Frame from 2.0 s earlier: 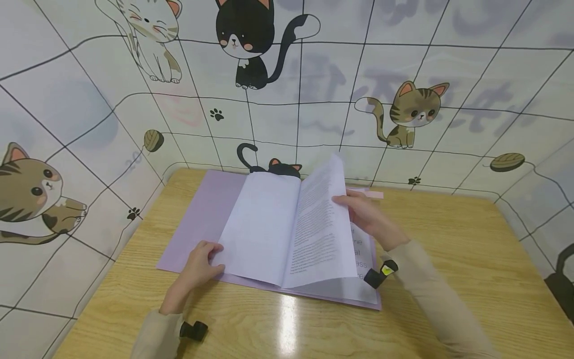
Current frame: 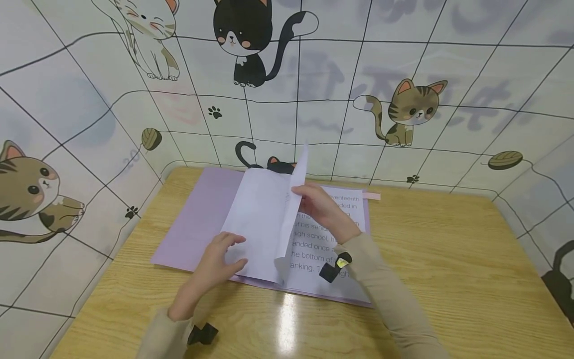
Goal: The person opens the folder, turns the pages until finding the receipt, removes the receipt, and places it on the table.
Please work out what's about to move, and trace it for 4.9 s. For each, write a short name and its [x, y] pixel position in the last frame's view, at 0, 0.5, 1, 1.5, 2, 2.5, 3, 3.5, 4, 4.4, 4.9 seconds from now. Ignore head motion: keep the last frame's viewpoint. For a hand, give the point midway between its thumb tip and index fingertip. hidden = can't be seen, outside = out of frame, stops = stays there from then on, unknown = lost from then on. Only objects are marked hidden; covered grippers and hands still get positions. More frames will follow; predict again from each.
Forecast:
white page with small print: [291, 215] [283, 218] [275, 218] [269, 223] [263, 218] [258, 222] [259, 224] stops
left hand: [247, 252] [263, 256] [262, 247] [248, 245] [231, 243] [220, 249] [218, 251] [220, 256] [220, 258] stops
right hand: [293, 189] [287, 192] [280, 193] [276, 193] [280, 197] [290, 198] [308, 199] [331, 196] [346, 196] [356, 194] [366, 187]

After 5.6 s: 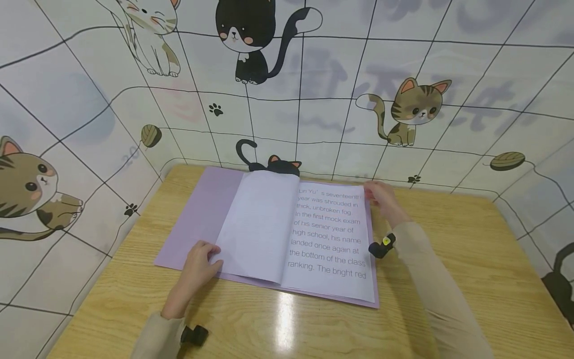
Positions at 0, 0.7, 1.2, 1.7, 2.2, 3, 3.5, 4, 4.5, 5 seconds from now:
white page with large print: [330, 239] [331, 235] [332, 232] [330, 226] [322, 221] [300, 215] [285, 214] [275, 217] [269, 222] [267, 225]
left hand: [222, 258] [223, 259] [223, 257] [222, 257] [223, 257] [224, 257] [225, 258] [231, 252] [244, 255] [234, 248]
right hand: [368, 185] [362, 190] [352, 197] [342, 197] [327, 188] [304, 180] [291, 181] [282, 182] [276, 184] [274, 186]

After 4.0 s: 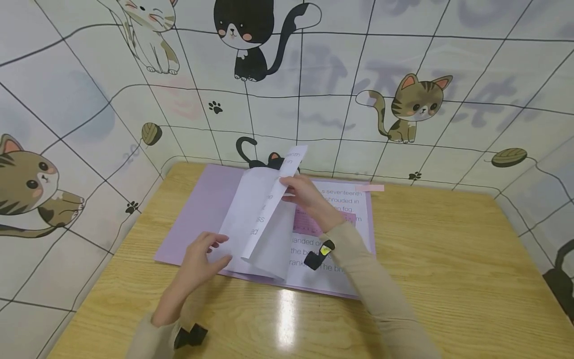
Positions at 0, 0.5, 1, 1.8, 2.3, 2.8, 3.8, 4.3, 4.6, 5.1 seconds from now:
white page with large print: [274, 214] [268, 219] [266, 223] [257, 215] [257, 221] stops
pink paper receipt: [312, 223] [312, 223] [312, 223] [312, 223] [312, 223] [312, 223] [312, 223] [324, 220] stops
left hand: [231, 250] [243, 253] [234, 246] [217, 243] [214, 245] [216, 251] [220, 257] stops
right hand: [282, 180] [276, 182] [274, 184] [290, 187] [311, 192] [334, 200] [346, 216] stops

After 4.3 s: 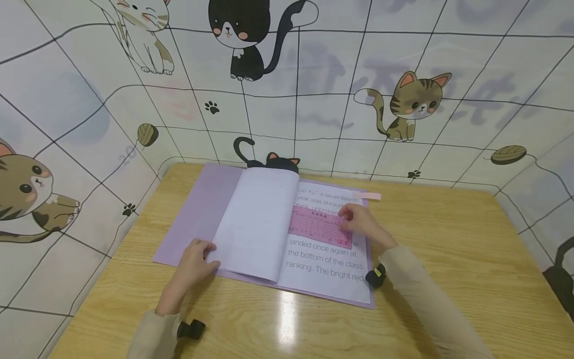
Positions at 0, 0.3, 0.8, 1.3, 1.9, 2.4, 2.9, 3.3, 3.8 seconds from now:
pink paper receipt: [321, 226] [322, 227] [323, 226] [328, 222] [343, 218] [364, 222] [389, 227] [409, 232] [426, 238]
right hand: [343, 222] [344, 224] [343, 219] [349, 216] [360, 215] [379, 218] [404, 224] [425, 229] [442, 237]

